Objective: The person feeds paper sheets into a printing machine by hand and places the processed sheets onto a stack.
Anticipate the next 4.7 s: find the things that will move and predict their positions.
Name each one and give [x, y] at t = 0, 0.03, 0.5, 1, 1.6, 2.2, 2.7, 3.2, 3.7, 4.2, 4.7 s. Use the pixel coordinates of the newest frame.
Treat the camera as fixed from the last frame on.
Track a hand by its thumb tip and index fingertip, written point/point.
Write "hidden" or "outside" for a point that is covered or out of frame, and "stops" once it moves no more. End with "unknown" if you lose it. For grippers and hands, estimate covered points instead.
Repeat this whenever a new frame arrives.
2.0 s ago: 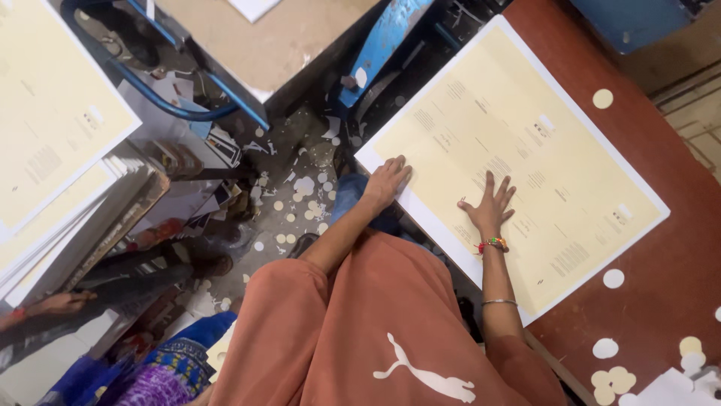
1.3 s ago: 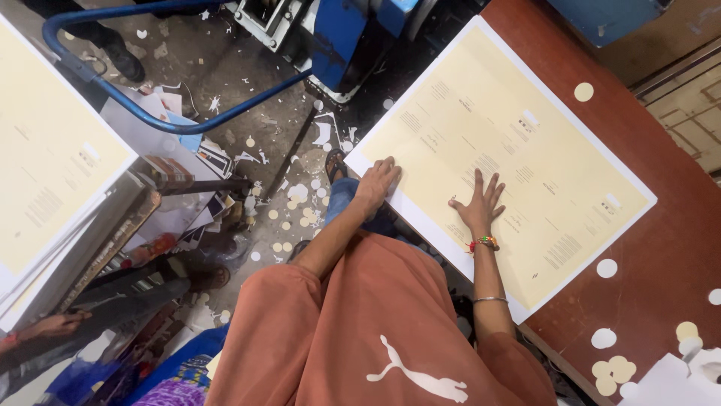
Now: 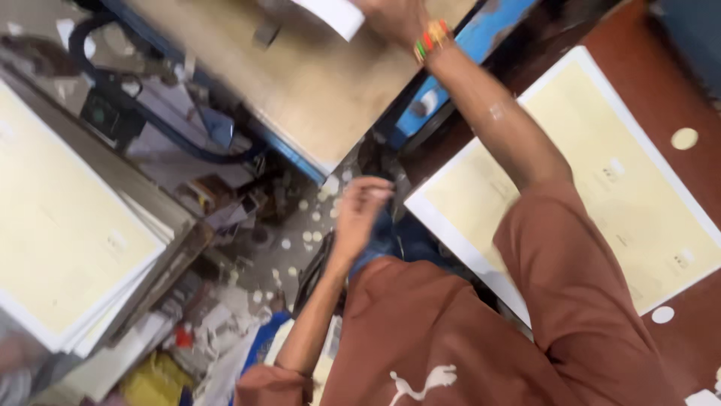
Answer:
cream printed sheet with white border: [324, 23] [325, 23] [598, 289] [615, 295] [647, 328] [582, 267] [582, 267] hidden hidden hidden hidden
cream printed sheet with white border: hidden hidden [361, 21] hidden hidden hidden [429, 63] [531, 229] [536, 231] [505, 189] [510, 204]
left hand: [379, 198]/[381, 188] [361, 200]/[364, 186] [449, 261]/[444, 249] [424, 241]/[406, 226] [428, 218]/[424, 195] [448, 262]/[456, 250] [316, 167]/[330, 141] [481, 238]/[463, 224] [436, 216]/[428, 192] [430, 217]/[429, 195] [420, 222]/[419, 201]

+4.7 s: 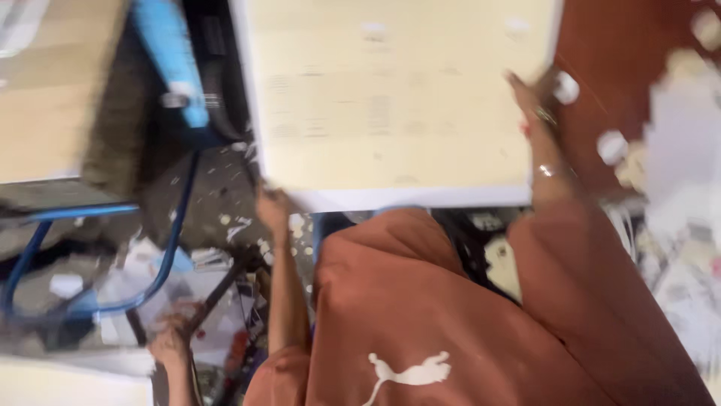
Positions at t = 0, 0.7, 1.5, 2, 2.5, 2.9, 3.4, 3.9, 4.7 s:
cream printed sheet with white border: [394, 90] [412, 72] [412, 72] [412, 72] [412, 72] [412, 72] hidden hidden hidden
cream printed sheet with white border: hidden [18, 201] [18, 201] [18, 201] [18, 201] [118, 143] [410, 117] [421, 107] [361, 121]
left hand: [279, 192]/[263, 180] [321, 211]/[311, 184] [320, 191]/[310, 175] [323, 196]/[317, 175] [226, 238]/[223, 224] [132, 291]/[147, 255] [369, 208]/[370, 205] [331, 208]/[310, 213] [307, 205]/[299, 187]
right hand: [507, 82]/[545, 75] [352, 188]/[342, 155] [348, 183]/[344, 162] [335, 151]/[329, 128] [60, 123]/[44, 110] [198, 146]/[180, 168] [537, 199]/[510, 193] [558, 183]/[516, 169] [391, 171]/[396, 148]

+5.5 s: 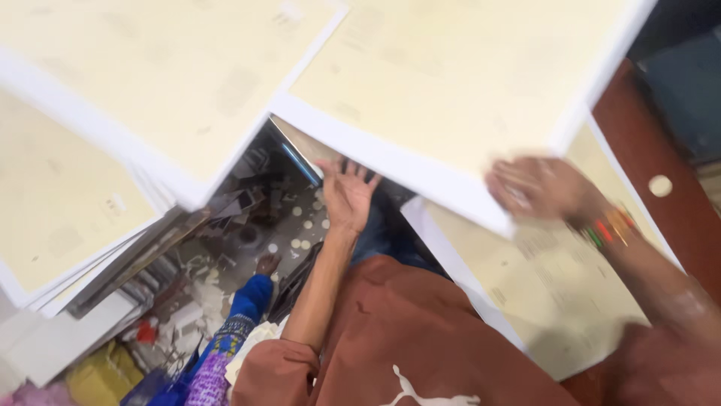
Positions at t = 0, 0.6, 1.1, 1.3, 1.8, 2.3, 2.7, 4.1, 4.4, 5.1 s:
cream printed sheet with white border: [462, 73] [566, 228] [564, 222] [566, 225] [580, 226] [558, 214] [558, 214] [558, 214] [558, 214] hidden
cream printed sheet with white border: [158, 68] [158, 68] [158, 68] [158, 68] [158, 68] [158, 68] hidden hidden hidden [642, 293]
left hand: [334, 161]/[347, 144] [474, 257]/[470, 257] [407, 194]/[392, 180] [414, 197]/[408, 180] [415, 201]/[415, 186] [462, 225]/[465, 220] [455, 243]/[472, 229] [486, 242]/[488, 229] [470, 205]/[475, 197] [508, 281]/[504, 268]
right hand: [504, 188]/[498, 185] [578, 387]/[568, 363] [583, 322]/[600, 320] [555, 307]/[574, 301] [549, 311]/[576, 302] [504, 261]/[520, 243] [500, 242]/[504, 245] [639, 18]/[669, 4] unknown

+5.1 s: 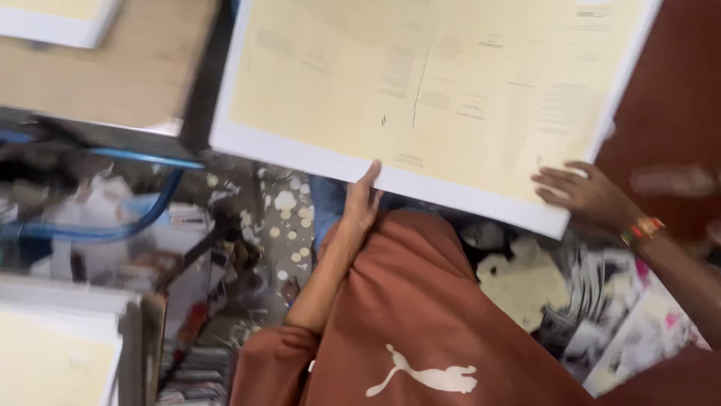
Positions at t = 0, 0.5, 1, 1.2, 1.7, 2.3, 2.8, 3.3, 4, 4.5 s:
cream printed sheet with white border: [428, 85] [449, 87] [476, 97] [463, 97] [553, 88] hidden hidden hidden hidden hidden
cream printed sheet with white border: [54, 17] hidden hidden hidden hidden [243, 90] [433, 92] [442, 90] [436, 60] [436, 60]
left hand: [367, 166]/[364, 159] [358, 187]/[346, 192] [306, 167]/[292, 160] [317, 175]/[308, 169] [352, 175]/[357, 165] [181, 209]/[192, 185] [391, 170]/[388, 169] [342, 179]/[338, 161] [335, 178]/[337, 155] [337, 178]/[333, 156]
right hand: [552, 199]/[530, 194] [567, 175]/[543, 144] [402, 199]/[388, 191] [391, 194]/[378, 189] [248, 71]/[244, 24] [346, 107]/[303, 134] [535, 186]/[509, 176] [478, 166]/[494, 129] [373, 150]/[375, 115] [349, 150]/[351, 120]

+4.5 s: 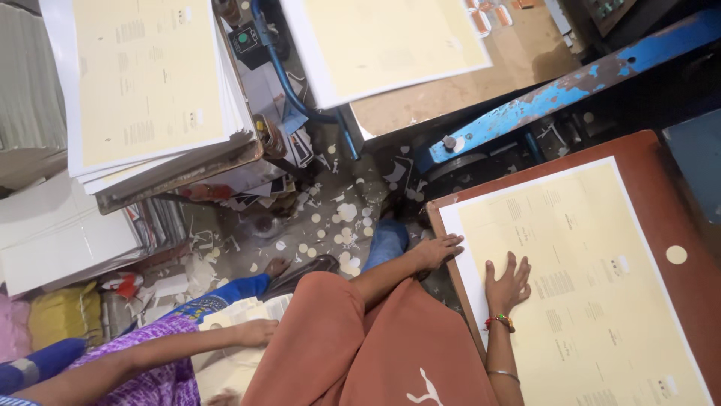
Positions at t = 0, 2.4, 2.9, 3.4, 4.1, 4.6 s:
cream printed sheet with white border: [389, 39] hidden [629, 324] [624, 335] [632, 311] [642, 211]
left hand: [450, 258]/[466, 247] [428, 141]/[431, 134] [505, 301]/[502, 299] [469, 250]/[466, 231] [470, 226]/[476, 205] [487, 218]/[493, 215]

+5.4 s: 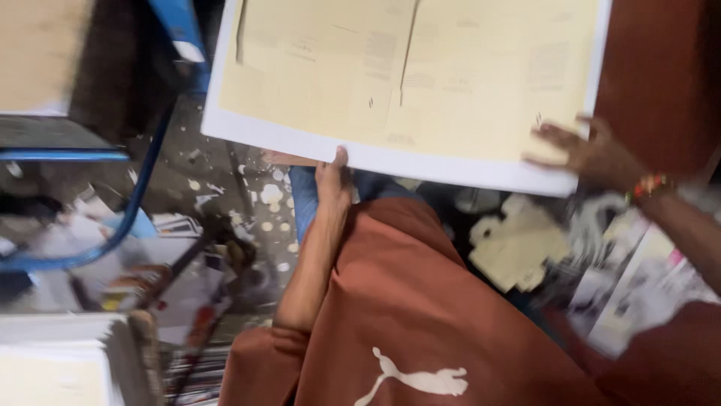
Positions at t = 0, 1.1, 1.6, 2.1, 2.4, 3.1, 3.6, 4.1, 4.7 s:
cream printed sheet with white border: [408, 73] [484, 59] [366, 9] [366, 9] hidden hidden hidden hidden hidden
cream printed sheet with white border: hidden hidden hidden [5, 73] [386, 37] [460, 62] [463, 35] [472, 45] [446, 46]
left hand: [335, 141]/[335, 135] [325, 126]/[301, 108] [302, 136]/[299, 125] [126, 182]/[134, 157] [286, 124]/[279, 112] [305, 108]/[270, 105] [311, 136]/[289, 115] [315, 139]/[295, 123] [339, 134]/[334, 108]
right hand: [555, 172]/[521, 158] [552, 127]/[577, 114] outside [177, 17]/[140, 35] [526, 127]/[496, 126] [567, 155]/[524, 154] [570, 107]/[542, 96] outside [382, 125]/[375, 92]

